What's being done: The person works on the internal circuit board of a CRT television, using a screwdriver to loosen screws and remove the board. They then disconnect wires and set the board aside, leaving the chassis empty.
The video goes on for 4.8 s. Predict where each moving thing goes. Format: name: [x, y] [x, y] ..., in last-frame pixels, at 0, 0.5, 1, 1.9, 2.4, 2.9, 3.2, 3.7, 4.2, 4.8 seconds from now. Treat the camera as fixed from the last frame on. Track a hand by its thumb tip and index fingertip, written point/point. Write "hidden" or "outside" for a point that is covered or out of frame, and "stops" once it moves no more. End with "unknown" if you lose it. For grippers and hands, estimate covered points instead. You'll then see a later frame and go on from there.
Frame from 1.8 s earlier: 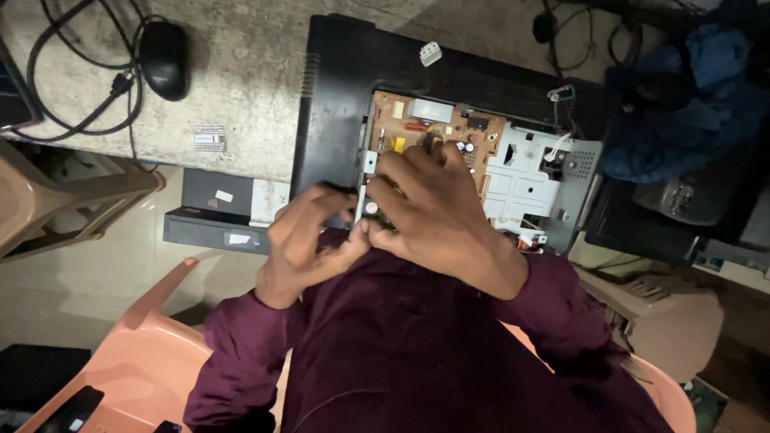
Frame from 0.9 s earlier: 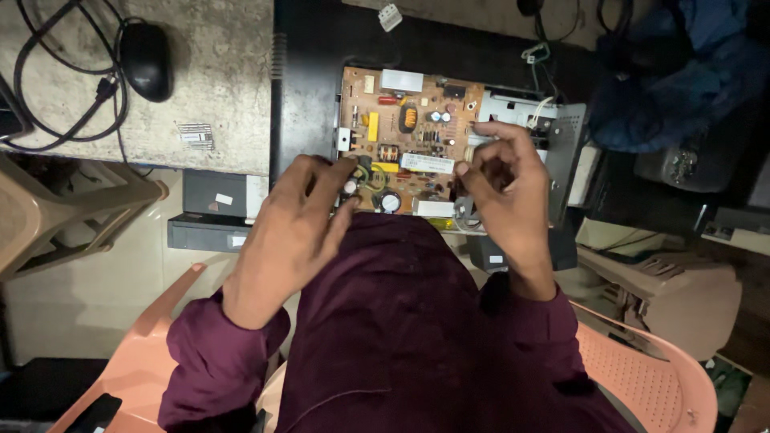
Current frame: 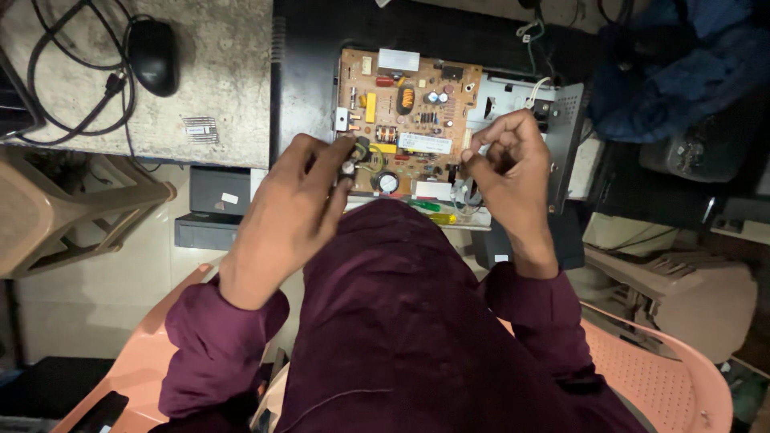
black electronic device casing with metal chassis: [425, 103] [425, 103] [425, 103] [425, 103] [425, 103] [425, 103] [427, 99] [424, 99] [439, 94] [354, 98]
brown power circuit board: [405, 124] [408, 124] [403, 118] [403, 121] [404, 121] [402, 120] [402, 118] [400, 115] [500, 121] [497, 115]
left hand: [343, 185]/[349, 139] [330, 186]/[337, 133] [343, 162]/[327, 166] [340, 160]/[325, 152] [339, 160]/[330, 139] [245, 125]/[257, 123] [280, 133]/[288, 126] [297, 133]/[308, 115] [296, 72]/[305, 82] [204, 76]/[183, 84]
right hand: [466, 150]/[488, 136] [467, 140]/[484, 128] [457, 137]/[478, 123] [458, 139]/[474, 124] [458, 137]/[469, 120] [595, 155]/[615, 134] [565, 151]/[567, 130] [559, 147]/[551, 133] [598, 156]/[584, 143] [523, 151]/[507, 144]

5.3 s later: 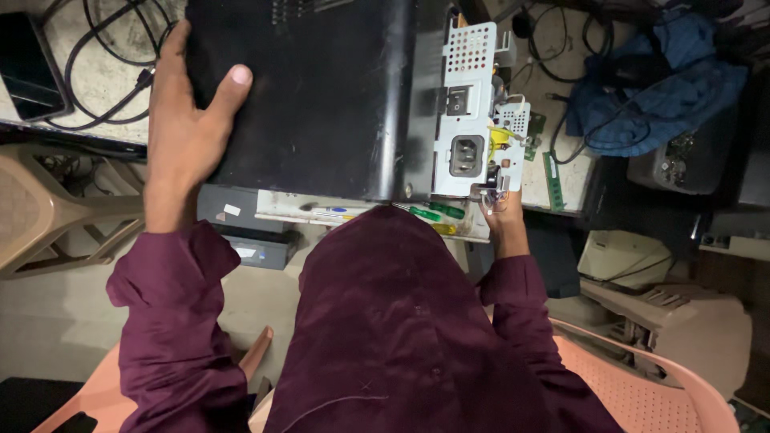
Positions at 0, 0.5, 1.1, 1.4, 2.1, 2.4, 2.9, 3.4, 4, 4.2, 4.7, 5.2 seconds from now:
black electronic device casing with metal chassis: [349, 96] [340, 90] [336, 92] [336, 94] [340, 101] [341, 102] [343, 104] [334, 99] [332, 104] [335, 106] [326, 106] [337, 108]
brown power circuit board: [493, 118] [484, 117] [482, 102] [481, 101] [479, 127] [481, 129] [488, 130] [479, 127] [481, 129] [483, 131] [474, 130] [485, 131]
left hand: [244, 79]/[180, 24] [234, 73]/[174, 17] [227, 75]/[168, 23] [229, 75]/[168, 23] [232, 78]/[173, 30] [234, 82]/[173, 31] [238, 84]/[174, 30] [225, 82]/[165, 32] [225, 87]/[165, 33] [228, 87]/[169, 41] [219, 87]/[165, 39] [229, 89]/[166, 40]
right hand: [508, 156]/[493, 150] [548, 181]/[575, 159] [462, 202]/[456, 159] [459, 204]/[451, 154] [470, 106]/[457, 90] [478, 100]/[458, 86] [500, 116]/[461, 105] [473, 153]/[453, 120] [448, 217]/[442, 163] [446, 220]/[443, 161] [437, 213]/[430, 169] [455, 214]/[451, 166]

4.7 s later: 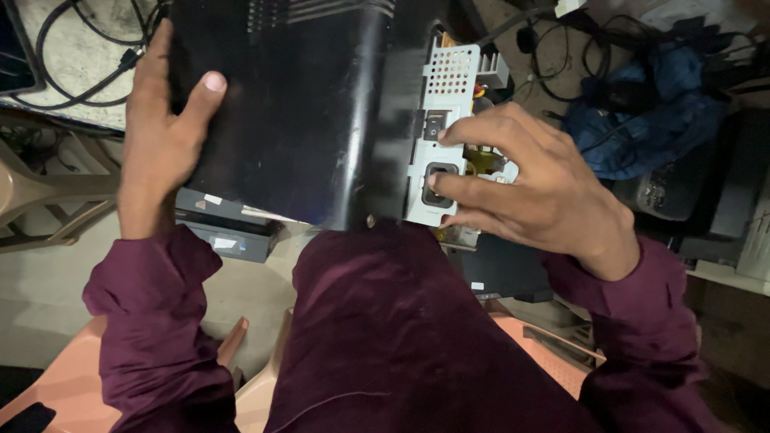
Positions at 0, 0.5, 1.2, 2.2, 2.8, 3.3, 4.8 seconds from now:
black electronic device casing with metal chassis: [330, 109] [341, 113] [334, 110] [337, 101] [341, 94] [367, 102] [386, 108]
brown power circuit board: [478, 147] [489, 148] [484, 126] [480, 134] [457, 130] [434, 139] [358, 121]
left hand: [218, 81]/[163, 23] [229, 84]/[164, 25] [225, 81]/[164, 24] [221, 72]/[166, 14] [209, 69]/[165, 4] [222, 72]/[213, 29] [190, 90]/[188, 72]
right hand: [439, 231]/[436, 187] [457, 233]/[457, 185] [453, 194]/[463, 202] [580, 182]/[615, 135] [491, 167]/[469, 156] [525, 181]/[500, 168] [551, 176]/[557, 170]

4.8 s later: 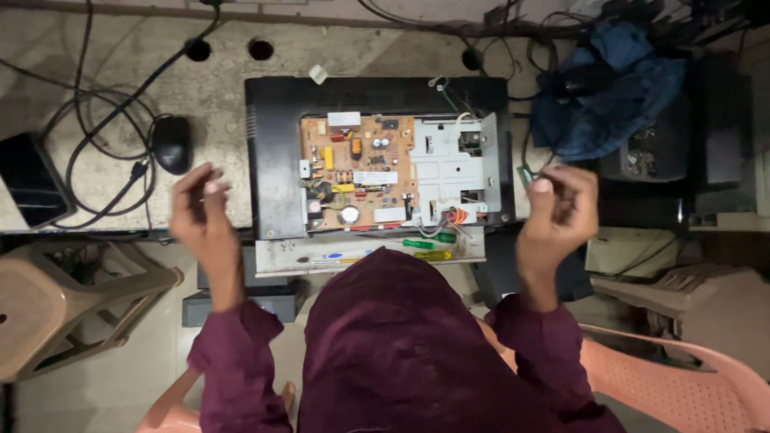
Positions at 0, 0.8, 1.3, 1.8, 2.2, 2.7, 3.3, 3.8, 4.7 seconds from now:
left hand: [212, 184]/[207, 169] [375, 203]/[373, 172] [377, 196]/[372, 174] stops
right hand: [544, 179]/[547, 172] [415, 173]/[413, 165] [401, 171]/[408, 174] [404, 163]/[405, 164] [405, 165]/[406, 167] [405, 167]/[408, 168] [406, 170]/[409, 171] [406, 165]/[408, 165] [406, 165]/[407, 164]

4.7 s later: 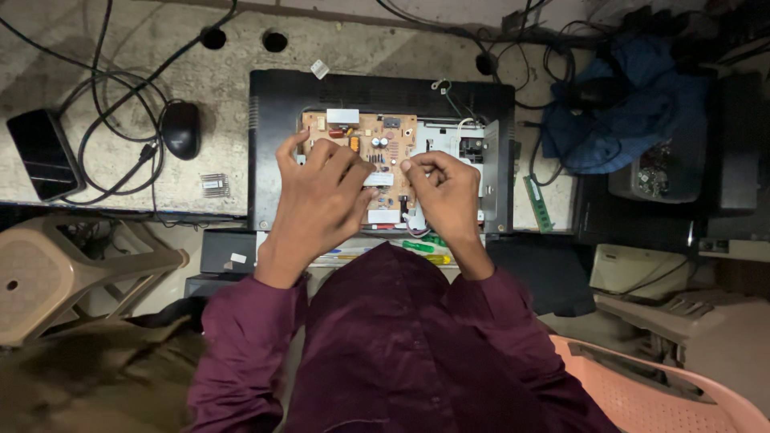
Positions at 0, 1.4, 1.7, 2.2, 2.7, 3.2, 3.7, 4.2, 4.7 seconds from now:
left hand: [371, 193]/[369, 174] [312, 201]/[288, 162] [312, 201]/[289, 161] [309, 204]/[289, 163] [316, 202]/[289, 161] [306, 215]/[294, 168] [308, 215]/[308, 186] [287, 217]/[299, 183] [286, 227]/[297, 200]
right hand: [406, 164]/[408, 163] [404, 168]/[429, 172] [405, 165]/[430, 170] [409, 165]/[435, 171] [408, 162]/[435, 168] [403, 168]/[426, 171] [401, 196]/[413, 176] [397, 213]/[406, 192] [376, 226]/[387, 205]

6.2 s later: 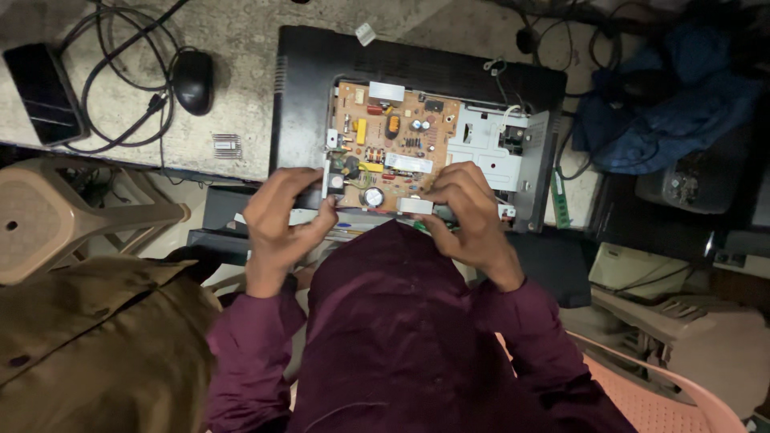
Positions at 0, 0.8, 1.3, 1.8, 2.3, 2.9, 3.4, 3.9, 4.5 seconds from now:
left hand: [328, 194]/[316, 171] [327, 180]/[320, 180] [330, 156]/[321, 146] [339, 158]/[323, 148] [333, 156]/[321, 151] [329, 155]/[318, 146] [333, 162]/[320, 148] [326, 160]/[312, 145] [326, 160]/[314, 146]
right hand: [420, 216]/[429, 199] [416, 216]/[426, 198] [415, 216]/[424, 201] [411, 220]/[424, 201] [406, 220]/[425, 201] [404, 223]/[425, 203] [407, 222]/[427, 203] [414, 221]/[427, 204] [404, 225]/[424, 205]

